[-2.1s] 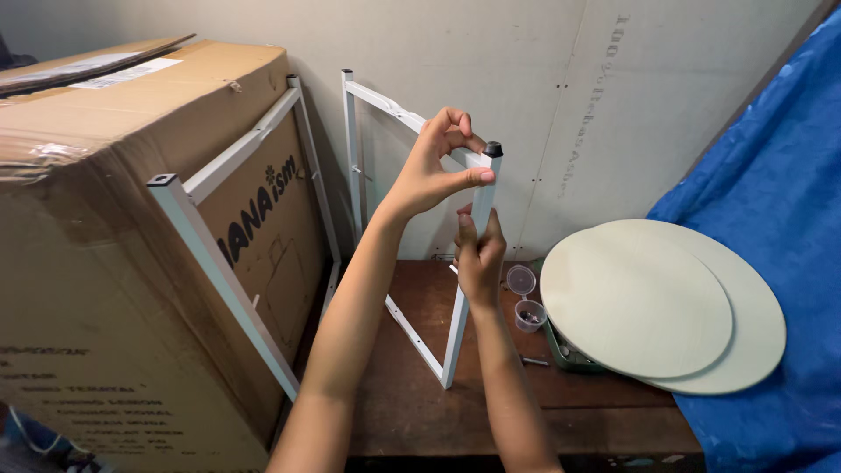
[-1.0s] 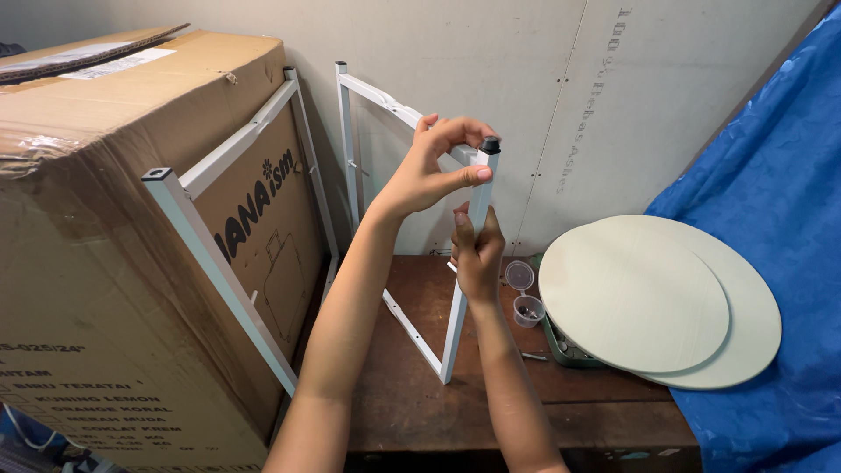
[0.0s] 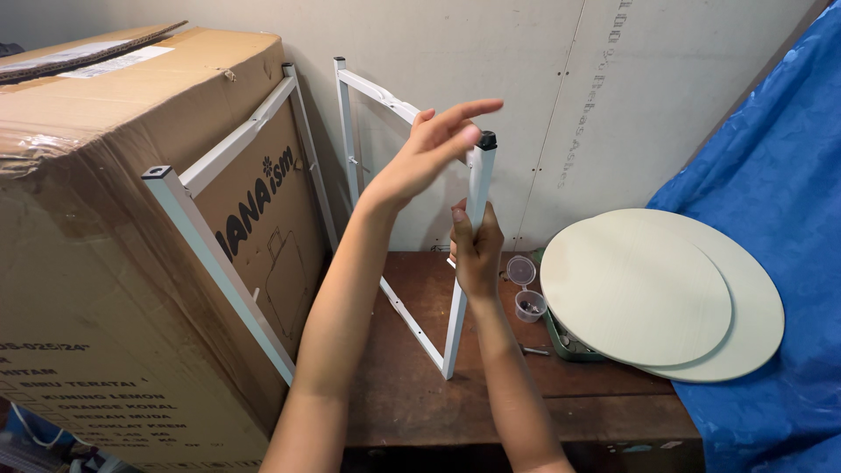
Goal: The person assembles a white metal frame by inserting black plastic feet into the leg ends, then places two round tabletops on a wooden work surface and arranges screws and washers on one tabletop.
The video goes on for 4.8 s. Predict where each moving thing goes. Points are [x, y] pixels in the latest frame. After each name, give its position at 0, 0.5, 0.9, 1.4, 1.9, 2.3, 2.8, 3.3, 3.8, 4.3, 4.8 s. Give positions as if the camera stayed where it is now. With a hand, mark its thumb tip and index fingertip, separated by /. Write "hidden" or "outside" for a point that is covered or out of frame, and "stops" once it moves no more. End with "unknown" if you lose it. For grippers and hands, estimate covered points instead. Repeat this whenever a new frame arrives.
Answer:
left hand: [475, 137]/[494, 118] [473, 141]/[491, 135] [494, 186]/[481, 123] [497, 185]/[488, 136] [494, 186]/[506, 133] [487, 164]/[499, 124] [490, 165]/[499, 111] [490, 161]/[490, 126] [489, 163]/[505, 137] [493, 137]/[504, 140] [507, 139]/[486, 142]

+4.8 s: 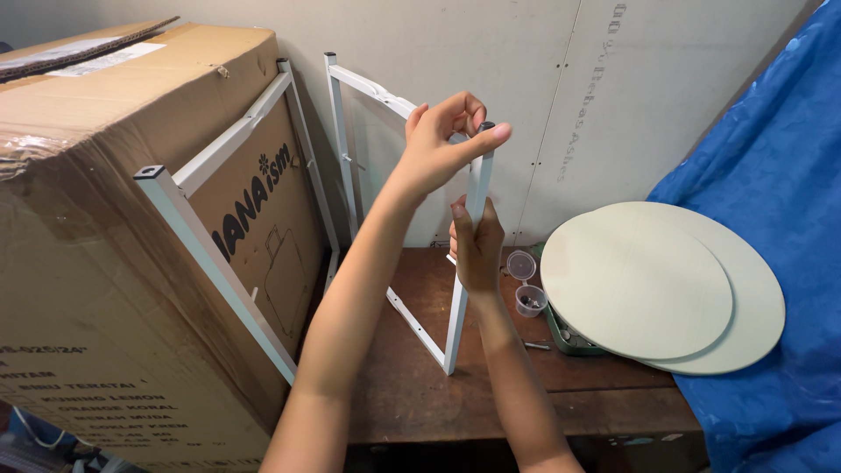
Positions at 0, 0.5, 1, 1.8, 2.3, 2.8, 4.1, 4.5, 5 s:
white metal frame: [476, 206] [478, 206] [479, 205] [479, 206] [466, 225] [469, 239] [468, 260] [462, 265] [462, 264]
black plastic foot: [488, 126] [493, 128] [492, 125] [498, 103] [427, 199] [455, 223] [545, 276] [532, 299] hidden
left hand: [505, 131]/[484, 134] [489, 120]/[493, 125] [484, 124]/[507, 124] [507, 115]/[490, 110] [425, 199]/[432, 186] [454, 234]/[459, 211] [470, 331]/[465, 344] stops
right hand: [458, 207]/[455, 210] [460, 203]/[456, 211] [461, 202]/[457, 208] [462, 202]/[460, 209] [495, 212]/[456, 200] [469, 211]/[459, 222] [541, 282]/[534, 278] [540, 303]/[532, 296] [505, 314]/[503, 292]

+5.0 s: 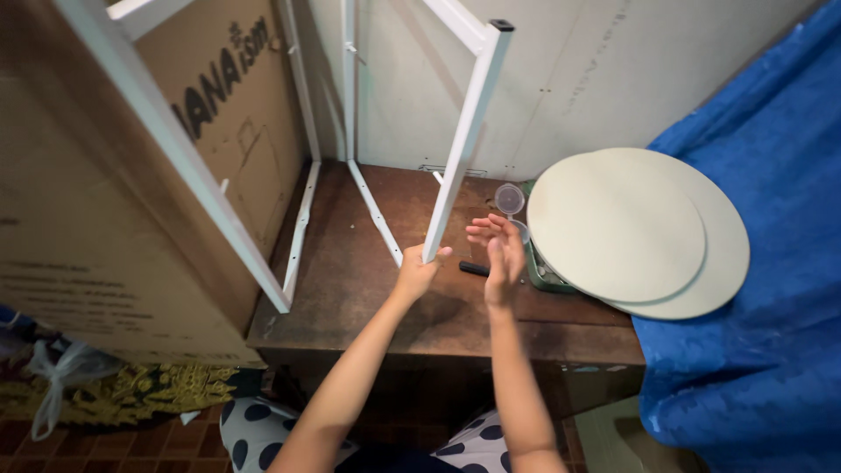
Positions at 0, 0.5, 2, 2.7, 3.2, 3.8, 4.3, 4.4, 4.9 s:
white metal frame: [451, 184] [463, 175] [529, 80] [520, 85] stops
white metal frame: [208, 192] [208, 192] [208, 192] [208, 192] [254, 201] [451, 162] [516, 122] [524, 116] [525, 75]
left hand: [448, 249]/[440, 263] [450, 266]/[445, 251] [408, 203]/[396, 177] [314, 264]/[281, 242] [287, 262]/[272, 230] [350, 213]/[334, 193] [331, 174]/[304, 153] [336, 166]/[307, 146] [349, 175]/[320, 153]
right hand: [490, 237]/[490, 215] [442, 193]/[446, 182] [524, 88]/[531, 79] [478, 115]/[496, 87] [270, 241]/[277, 202] [443, 162]/[463, 139] [516, 126]/[529, 105] [522, 120]/[533, 100] [530, 90]/[539, 72]

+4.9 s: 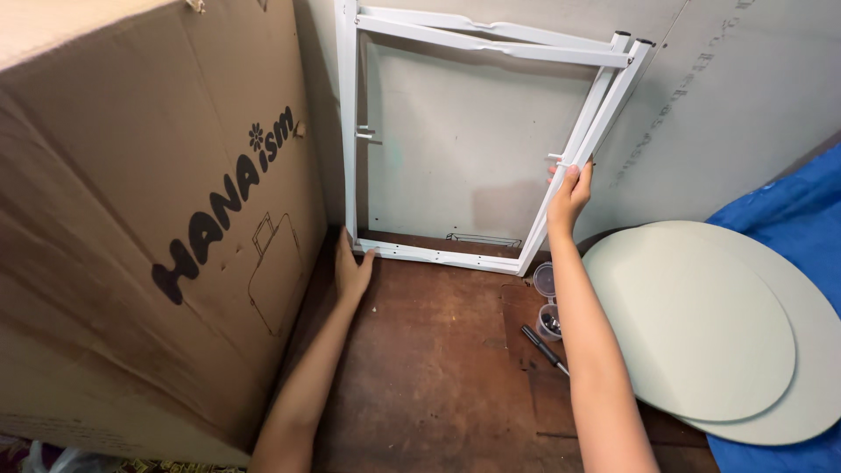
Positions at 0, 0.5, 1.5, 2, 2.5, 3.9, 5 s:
white metal frame: [574, 166] [577, 176] [576, 183] stops
clear plastic cup with hinged lid: [551, 322] [551, 322] [473, 335] [433, 341] [436, 341] [428, 336] [420, 340]
left hand: [372, 249]/[342, 226] [376, 256]/[339, 231] [420, 357]/[406, 315] [431, 360]/[422, 321] [426, 341]/[426, 338] [423, 332]/[411, 309] [398, 330]/[383, 305]
right hand: [574, 167]/[583, 147] [568, 188]/[599, 166] [477, 352]/[472, 347] [443, 362]/[439, 346] [488, 327]/[489, 313] [474, 334]/[477, 324] [424, 335]/[431, 329]

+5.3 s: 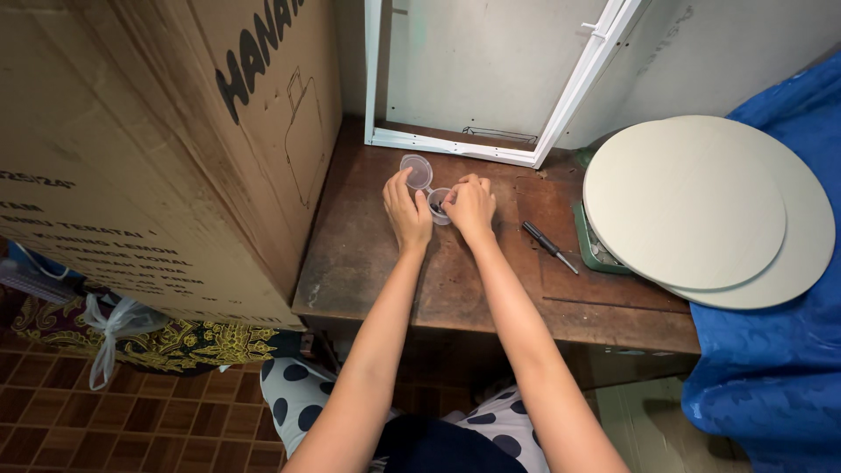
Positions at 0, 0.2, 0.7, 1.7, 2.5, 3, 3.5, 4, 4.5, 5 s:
clear plastic cup with hinged lid: [440, 205] [441, 205] [442, 201] [443, 202] [443, 202] [443, 202] [443, 202] [428, 189] [423, 184] [431, 193]
black plastic foot: hidden hidden hidden [479, 180] [499, 207] stops
left hand: [421, 193]/[409, 170] [421, 194]/[410, 170] [421, 195]/[416, 173] [418, 192]/[417, 175] [420, 192]/[420, 178] [436, 193]/[435, 190] [435, 193]/[434, 193] [429, 192]/[430, 194] [425, 188]/[423, 192] [462, 188]/[461, 186]
right hand: [446, 208]/[450, 203] [444, 211]/[446, 204] [441, 200]/[451, 200] [482, 180]/[485, 177] [517, 201]/[519, 188] [530, 197]/[528, 185] stops

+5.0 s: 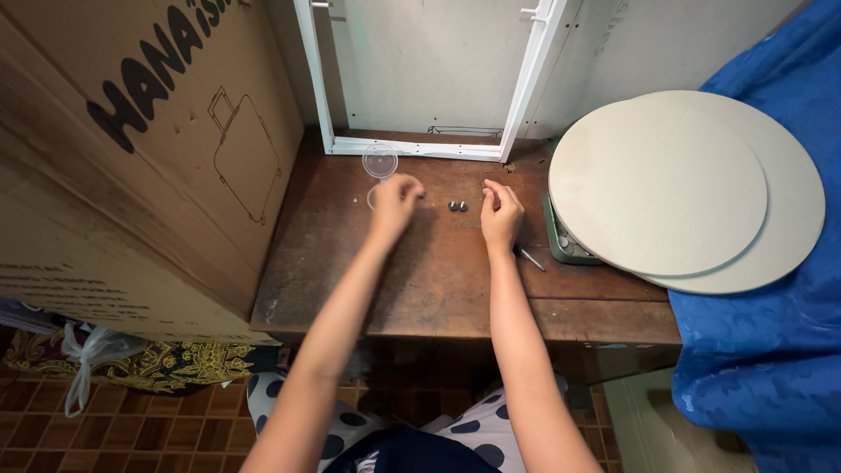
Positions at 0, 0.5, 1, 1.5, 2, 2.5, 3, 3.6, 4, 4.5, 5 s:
black plastic foot: [420, 196] [448, 205] [444, 202] [444, 202] [444, 202] [444, 202] [444, 202] hidden hidden hidden hidden
black plastic foot: hidden [381, 200] [381, 200] [381, 200] [435, 196] [484, 192] [479, 198] [474, 206] stops
left hand: [420, 189]/[418, 187] [443, 202]/[442, 199] [391, 180]/[361, 153] [404, 215]/[360, 163] [395, 208]/[363, 162] [403, 216]/[373, 168] [400, 216]/[374, 167] [399, 221]/[389, 180] [396, 220]/[390, 179] [396, 207]/[369, 172] [398, 214]/[370, 173]
right hand: [492, 192]/[487, 181] [492, 192]/[489, 182] [489, 191]/[486, 181] [422, 195]/[419, 191] [384, 195]/[393, 189] [484, 196]/[488, 186] [460, 193]/[461, 179] [410, 202]/[415, 196] [402, 200]/[405, 195] [436, 211]/[440, 209] [449, 196]/[452, 201]

